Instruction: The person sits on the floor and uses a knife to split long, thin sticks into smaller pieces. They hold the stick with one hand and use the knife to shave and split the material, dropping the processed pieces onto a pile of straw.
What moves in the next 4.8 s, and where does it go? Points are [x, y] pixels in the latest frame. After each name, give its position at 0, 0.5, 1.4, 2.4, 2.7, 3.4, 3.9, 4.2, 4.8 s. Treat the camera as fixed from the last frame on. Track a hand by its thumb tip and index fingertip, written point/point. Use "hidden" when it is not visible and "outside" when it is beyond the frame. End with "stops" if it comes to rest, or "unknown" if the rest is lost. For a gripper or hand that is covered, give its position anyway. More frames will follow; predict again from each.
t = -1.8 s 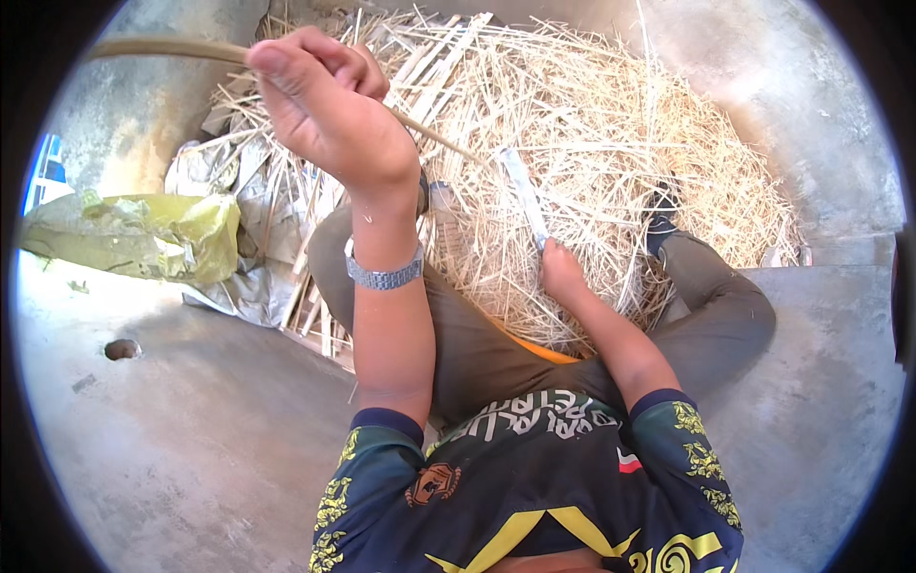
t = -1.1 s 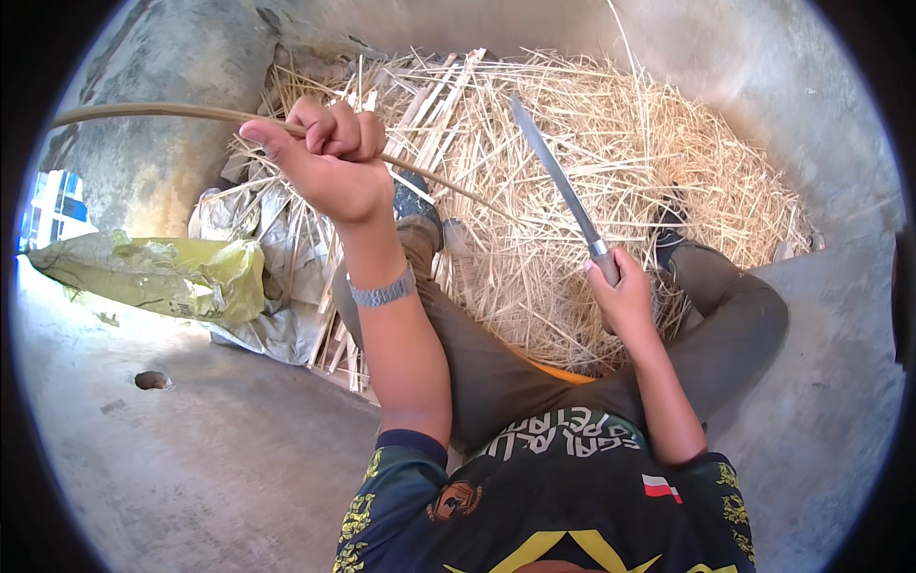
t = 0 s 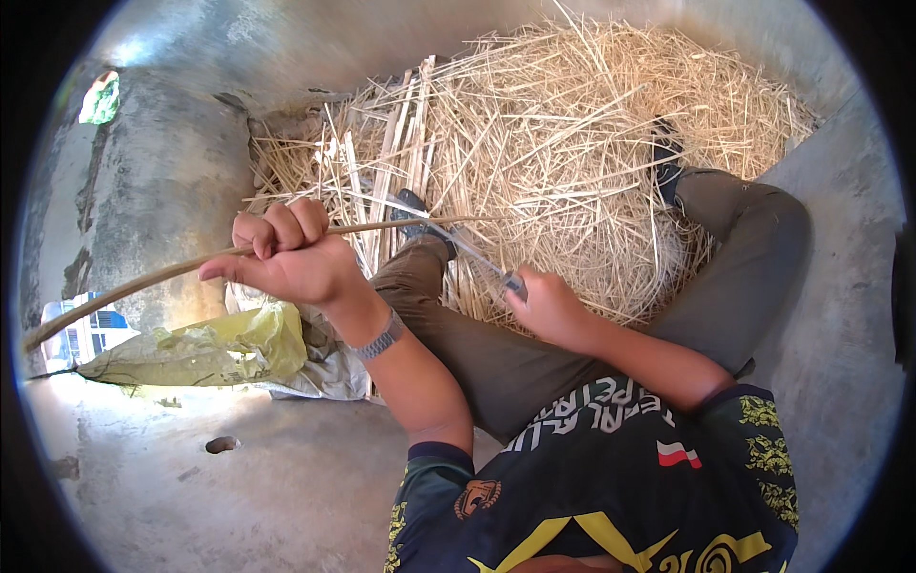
long thin bamboo strip: [332, 232] [332, 216] [326, 233] [345, 212] [335, 216] [316, 228] [335, 323] [322, 337] [484, 128]
long knife with wooden handle: [467, 248] [438, 230] [424, 261] [471, 231] [491, 243] [521, 252] [539, 244] [519, 193] [506, 192]
left hand: [198, 282]/[264, 253] [198, 259]/[262, 231] [192, 274]/[250, 249] [199, 257]/[273, 230] [198, 256]/[269, 235] [192, 269]/[252, 251] [154, 497]/[190, 458] [146, 463]/[187, 438] [466, 155]/[484, 117]
right hand: [510, 293]/[521, 291] [474, 274]/[484, 270] [466, 293]/[477, 282] [498, 268]/[507, 265] [513, 278]/[520, 280] [532, 280]/[539, 285] [551, 273]/[558, 269] [524, 240]/[526, 209] [531, 159]/[507, 212]

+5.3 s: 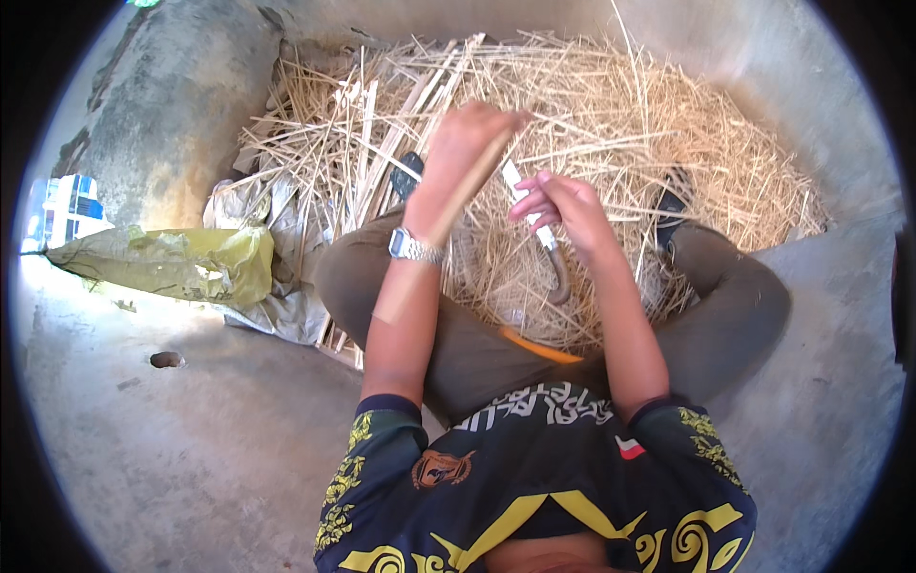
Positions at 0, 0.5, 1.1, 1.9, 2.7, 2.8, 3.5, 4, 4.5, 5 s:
long thin bamboo strip: [494, 150] [317, 91] [219, 119] [276, 133] [282, 128] [283, 127] [293, 115] [254, 150] [304, 105] [337, 109]
long knife with wooden handle: [537, 218] [539, 225] [546, 190] [614, 103] [616, 111] [618, 114] [612, 96] [552, 105] [499, 167] [480, 175]
left hand: [516, 130]/[523, 120] [363, 74]/[379, 66] [309, 82]/[327, 76] [260, 125]/[281, 119] [265, 120]/[288, 114] [267, 119]/[289, 113] [267, 104]/[309, 104] [202, 155]/[260, 154] [242, 110]/[315, 117] [260, 112]/[338, 124]
right hand: [543, 168]/[520, 187] [558, 281]/[562, 275] [579, 219]/[564, 234] [632, 166]/[628, 205] [632, 171]/[629, 220] [634, 175]/[631, 224] [628, 156]/[612, 174] [567, 178]/[575, 191] [528, 243]/[543, 250] [510, 249]/[525, 249]

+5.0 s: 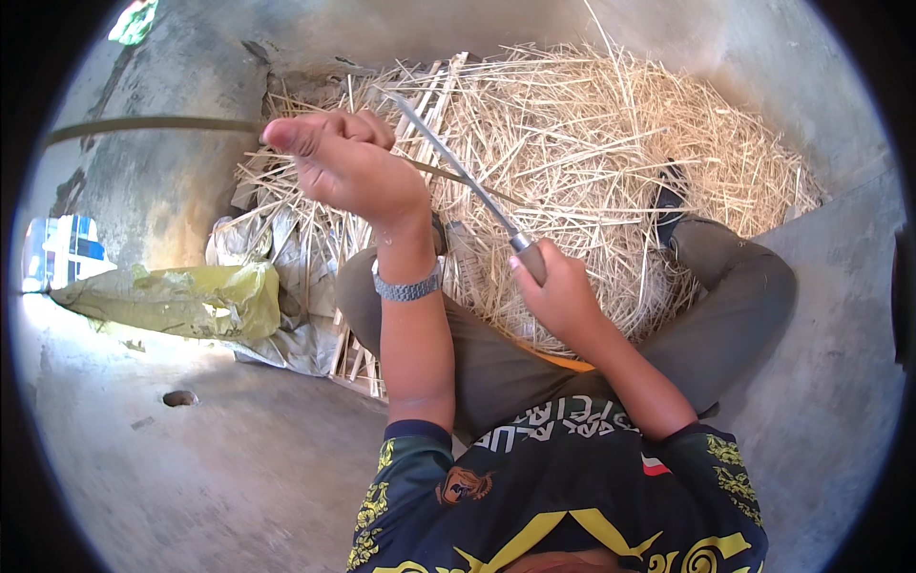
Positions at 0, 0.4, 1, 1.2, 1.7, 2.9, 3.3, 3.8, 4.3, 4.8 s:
long thin bamboo strip: [336, 138] [368, 136] [350, 148] [360, 143] [354, 136] [362, 135] [351, 136] [354, 128] [349, 138] [348, 133]
long knife with wooden handle: [479, 192] [502, 196] [477, 196] [489, 198] [480, 190] [493, 204] [460, 198] [480, 196] [478, 198] [490, 196]
left hand: [260, 145]/[338, 153] [272, 130]/[352, 148] [254, 141]/[325, 151] [262, 134]/[334, 146] [260, 126]/[326, 141] [238, 128]/[316, 146] [236, 127]/[313, 142] [252, 110]/[318, 130] [251, 126]/[312, 140] [247, 126]/[312, 138]

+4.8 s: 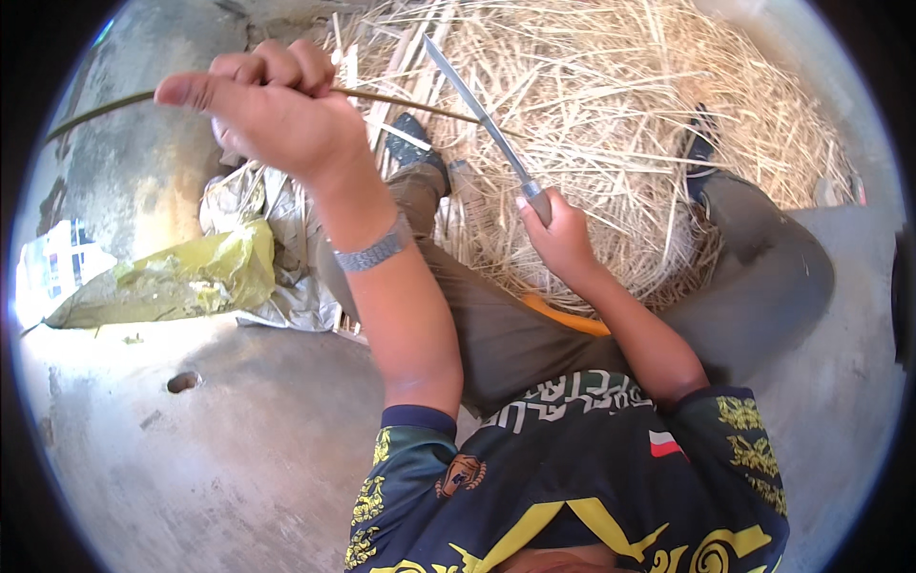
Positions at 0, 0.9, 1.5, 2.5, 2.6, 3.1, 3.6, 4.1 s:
long thin bamboo strip: [293, 87] [310, 70] [320, 89] [296, 92] [299, 87] [294, 90] [282, 95] [279, 94]
long knife with wooden handle: [497, 136] [541, 162] [538, 162] [499, 127] [494, 127] [477, 133] [483, 144] [481, 139]
left hand: [156, 120]/[251, 103] [178, 68]/[281, 37] [163, 85]/[247, 70] [168, 105]/[254, 74] [172, 109]/[262, 76] [167, 122]/[267, 95] [153, 133]/[244, 95] [157, 139]/[250, 99]
right hand: [526, 207]/[535, 213] [551, 209]/[559, 221] [550, 208]/[554, 226] [523, 222]/[531, 232] [522, 222]/[531, 232] [519, 218]/[536, 229] [524, 213]/[538, 225] [529, 217]/[534, 227]

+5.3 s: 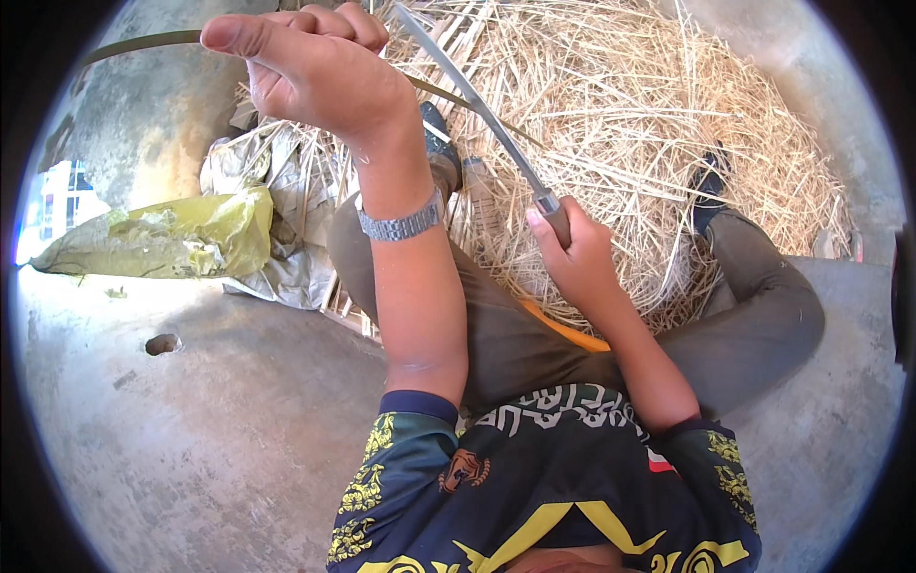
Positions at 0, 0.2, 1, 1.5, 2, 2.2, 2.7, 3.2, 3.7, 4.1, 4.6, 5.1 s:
long thin bamboo strip: [336, 54] [326, 55] [347, 39] [366, 33] [361, 40] [355, 42] [359, 36] [365, 39] [348, 35] [340, 39] [330, 45] [345, 32]
long knife with wooden handle: [499, 132] [504, 133] [511, 130] [512, 131] [511, 135] [512, 132] [530, 145] [535, 146] [540, 157] [516, 135] [500, 136] [517, 143]
left hand: [196, 51]/[303, 51] [194, 57]/[297, 54] [213, 34]/[326, 48] [213, 32]/[331, 46] [216, 29]/[322, 43] [207, 34]/[310, 42] [215, 27]/[319, 39] [209, 30]/[312, 43] [227, 33]/[329, 53] unknown

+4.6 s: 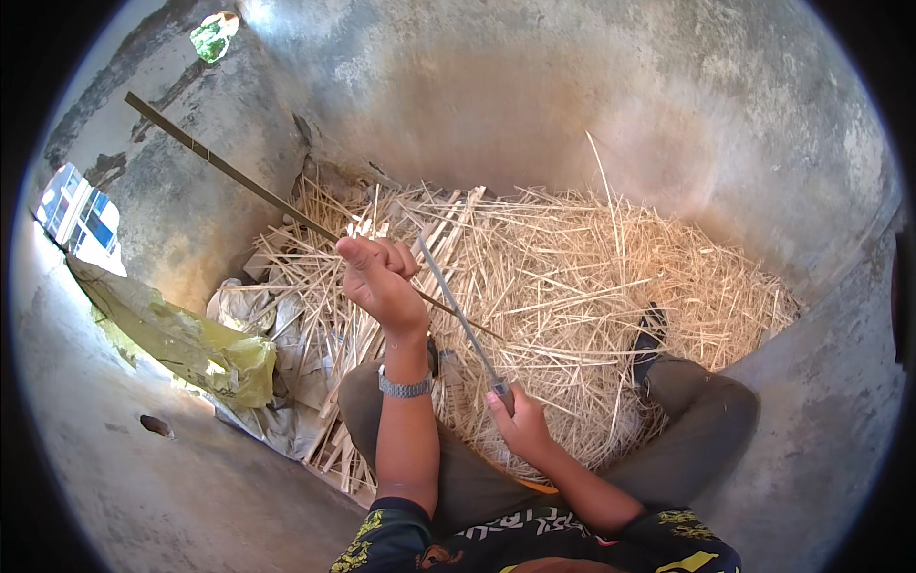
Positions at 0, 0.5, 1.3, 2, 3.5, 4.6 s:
long thin bamboo strip: [375, 262] [386, 258] [377, 263] [383, 262] [384, 260] [396, 251]
long knife with wooden handle: [468, 329] [481, 335] [505, 345] [492, 333] [509, 314] [488, 335]
left hand: [337, 245]/[377, 273] [343, 243]/[384, 268] [317, 241]/[366, 266] [328, 235]/[371, 264] [330, 229]/[370, 259] [342, 219]/[380, 251]
right hand: [492, 397]/[502, 404] [494, 399]/[502, 405] [525, 386]/[520, 403] [516, 385]/[515, 404] [527, 366]/[521, 393] [511, 381]/[515, 403]

